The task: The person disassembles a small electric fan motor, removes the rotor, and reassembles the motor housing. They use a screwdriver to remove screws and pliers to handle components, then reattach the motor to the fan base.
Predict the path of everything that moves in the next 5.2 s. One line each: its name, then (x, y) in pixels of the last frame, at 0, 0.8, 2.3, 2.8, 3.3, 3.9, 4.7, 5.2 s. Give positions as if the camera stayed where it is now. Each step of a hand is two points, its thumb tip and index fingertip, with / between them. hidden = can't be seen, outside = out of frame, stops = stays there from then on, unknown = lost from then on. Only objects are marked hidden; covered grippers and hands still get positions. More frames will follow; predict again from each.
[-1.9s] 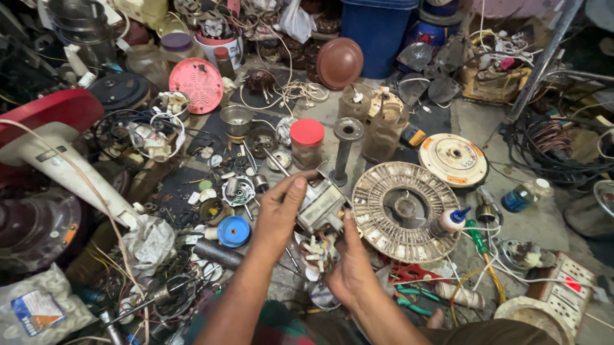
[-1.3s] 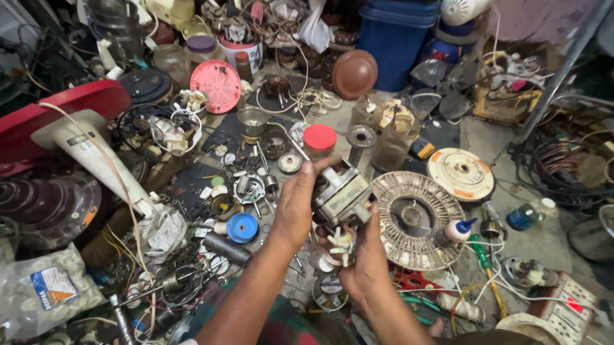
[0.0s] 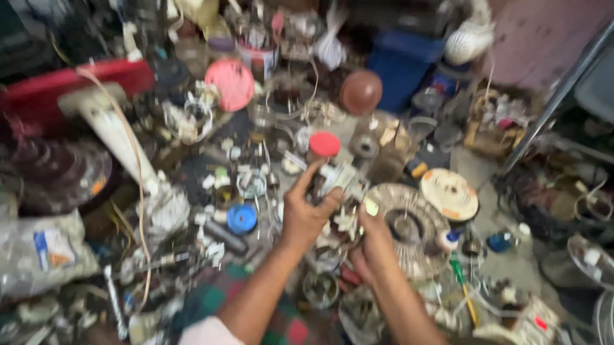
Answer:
metal fan motor with attached white base: (340, 184) (275, 130) (287, 134) (289, 133) (302, 135) stops
grey cloth rag: (361, 311) (361, 311) (362, 308) (356, 293) stops
left hand: (340, 192)/(324, 162) (287, 134)/(260, 127) (298, 142)/(266, 131) (300, 142)/(272, 126) (307, 154)/(284, 128) (297, 160)/(283, 129) stops
right hand: (364, 203)/(354, 194) (376, 219)/(376, 211) (363, 316)/(360, 320) (383, 290)/(381, 291) (352, 146)/(353, 133) (320, 169)/(319, 159) (332, 131)/(332, 125) (330, 127)/(329, 119)

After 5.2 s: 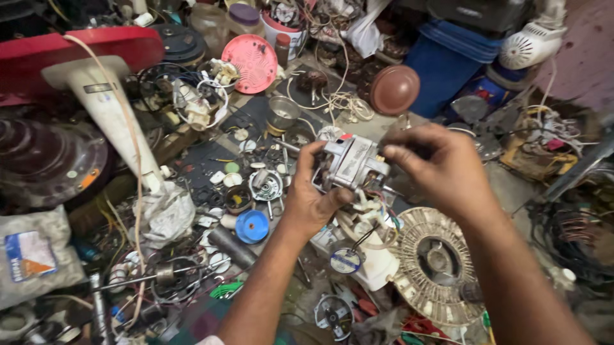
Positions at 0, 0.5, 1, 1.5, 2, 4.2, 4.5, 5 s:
metal fan motor with attached white base: (352, 163) (364, 171) (363, 172) (365, 167) (364, 167) (354, 162) (348, 163) (344, 163)
grey cloth rag: (384, 328) (384, 328) (384, 328) (384, 328) (384, 328) (384, 328) (368, 343) (412, 322)
left hand: (346, 200)/(328, 144) (359, 207)/(342, 151) (362, 209)/(340, 150) (360, 208)/(338, 152) (360, 208)/(337, 150) (352, 193)/(327, 140) (349, 186)/(321, 141) (346, 188)/(321, 142)
right hand: (388, 151)/(387, 141) (396, 148)/(397, 144) (401, 162)/(408, 169) (403, 149)/(408, 161) (402, 145)/(404, 157) (430, 148)/(430, 158) outside/(362, 320) outside/(417, 336)

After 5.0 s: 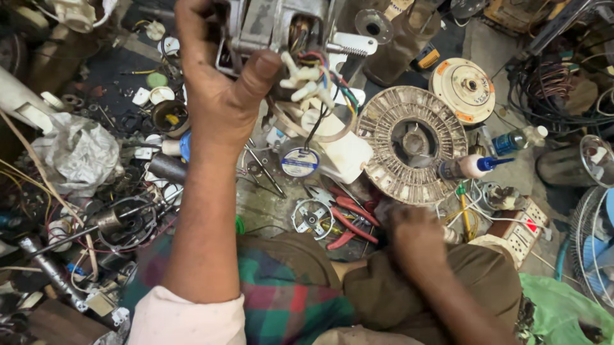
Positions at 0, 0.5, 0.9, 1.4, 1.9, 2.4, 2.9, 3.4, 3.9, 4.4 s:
metal fan motor with attached white base: (269, 27) (267, 28) (260, 34) (287, 36) (292, 33) (298, 37) (295, 36) (295, 40) (315, 52) (314, 53)
grey cloth rag: (389, 214) (383, 228) stops
small yellow screwdriver: hidden hidden (379, 215) (449, 105) (421, 76) (416, 70) (411, 70) (399, 53) (415, 75) (416, 75)
left hand: (275, 67)/outside (271, 66)/(225, 5) (242, 64)/outside (276, 79)/outside (285, 76)/outside (285, 78)/outside (280, 80)/outside (283, 85)/(280, 0) (306, 93)/(297, 4) (304, 94)/(297, 7)
right hand: (400, 230)/(396, 219) (332, 241)/(329, 228) (394, 215)/(397, 210) (491, 123)/(467, 113) (424, 97)/(429, 64) (404, 89)/(409, 53) (399, 90)/(405, 51) (415, 84)/(415, 55) (426, 87)/(420, 69) (418, 94)/(423, 78)

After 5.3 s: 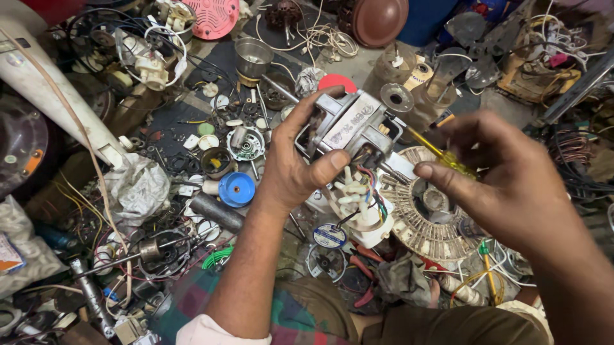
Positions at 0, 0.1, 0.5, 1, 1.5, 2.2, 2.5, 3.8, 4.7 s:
metal fan motor with attached white base: (352, 125) (350, 124) (350, 124) (352, 126) (358, 131) (353, 132) (357, 134) stops
small yellow screwdriver: (441, 154) (432, 140) (432, 153) (438, 151) (434, 142) (429, 143) (436, 157) (438, 155) (431, 152)
left hand: (343, 158)/(340, 90) (343, 157)/(340, 90) (341, 159)/(339, 92) (346, 161)/(343, 94) (352, 165)/(347, 97) stops
right hand: (432, 162)/(438, 142) (437, 154)/(439, 141) (439, 147)/(431, 152) (433, 161)/(439, 144) (447, 158)/(446, 149) (447, 156)/(445, 148) (440, 164)/(442, 156) (449, 159)/(442, 150) (439, 157)/(436, 150)

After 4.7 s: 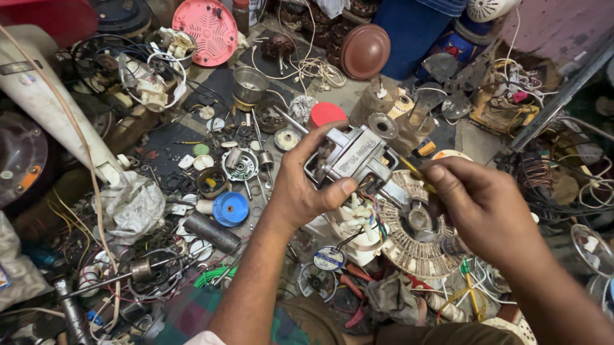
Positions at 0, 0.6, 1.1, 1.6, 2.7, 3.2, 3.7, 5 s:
metal fan motor with attached white base: (355, 157) (356, 159) (351, 156) (357, 162) hidden hidden (369, 127) (369, 110)
small yellow screwdriver: (418, 174) (419, 170) (408, 171) (424, 156) hidden hidden hidden hidden
coil of green wire: (216, 278) (216, 278) (216, 278) (216, 278) (246, 272) (187, 273) (205, 272) (205, 272)
left hand: (351, 186)/(345, 127) (352, 186)/(346, 128) (349, 185)/(343, 126) (359, 186)/(347, 124) (231, 303)/(225, 282) (152, 274)/(140, 262) (253, 286)/(252, 287) (380, 77)/(381, 66)
right hand: (425, 179)/(422, 172) (429, 180)/(428, 170) (412, 179)/(412, 170) (425, 176)/(424, 164) unknown

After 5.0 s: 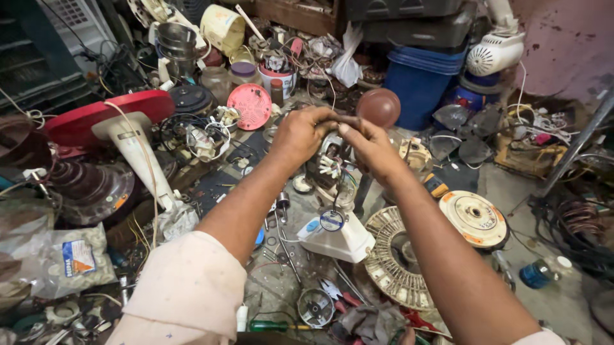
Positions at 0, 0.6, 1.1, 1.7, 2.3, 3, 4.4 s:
metal fan motor with attached white base: (331, 149) (330, 145) (328, 147) (325, 154) (315, 149) (289, 145) (302, 146)
small yellow screwdriver: hidden (407, 164) (373, 212) (353, 217) hidden hidden hidden
left hand: (333, 125)/(334, 118) (325, 122)/(333, 120) (317, 120)/(324, 120) (314, 121)/(321, 121) (301, 120)/(309, 120) (272, 118)/(283, 118) (287, 118)/(295, 117)
right hand: (338, 135)/(337, 120) (408, 150)/(408, 160) (365, 196)/(364, 197) (344, 183)/(344, 188) (329, 183)/(330, 187) (308, 177)/(310, 182) (320, 178)/(320, 185)

